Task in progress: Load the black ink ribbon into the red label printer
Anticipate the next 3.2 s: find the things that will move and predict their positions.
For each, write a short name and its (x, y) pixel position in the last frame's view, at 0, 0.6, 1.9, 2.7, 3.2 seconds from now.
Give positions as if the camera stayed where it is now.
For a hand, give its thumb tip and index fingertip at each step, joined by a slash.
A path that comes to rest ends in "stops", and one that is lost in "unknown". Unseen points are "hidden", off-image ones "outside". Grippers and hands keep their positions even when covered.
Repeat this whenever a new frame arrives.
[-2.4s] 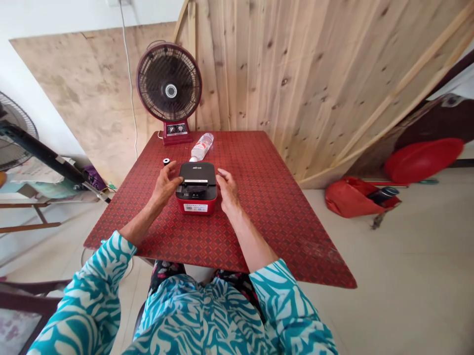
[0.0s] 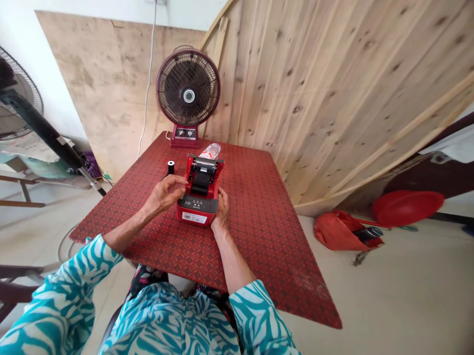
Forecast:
black ink ribbon roll: (200, 182) hidden (153, 160) (157, 165) (159, 168)
left hand: (187, 190)/(190, 184) (198, 189)/(204, 186) (156, 165)/(153, 157) (171, 161)/(170, 157) unknown

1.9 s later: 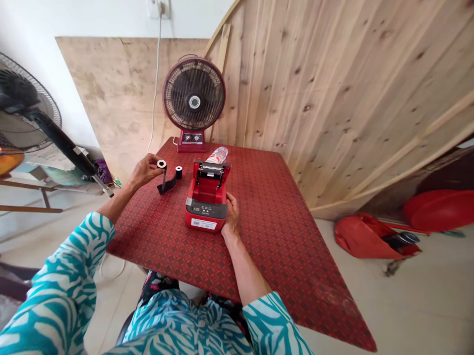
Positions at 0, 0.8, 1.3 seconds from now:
black ink ribbon roll: (161, 167) (165, 171) (168, 174)
left hand: (165, 171)/(161, 164) (178, 167)/(178, 163) unknown

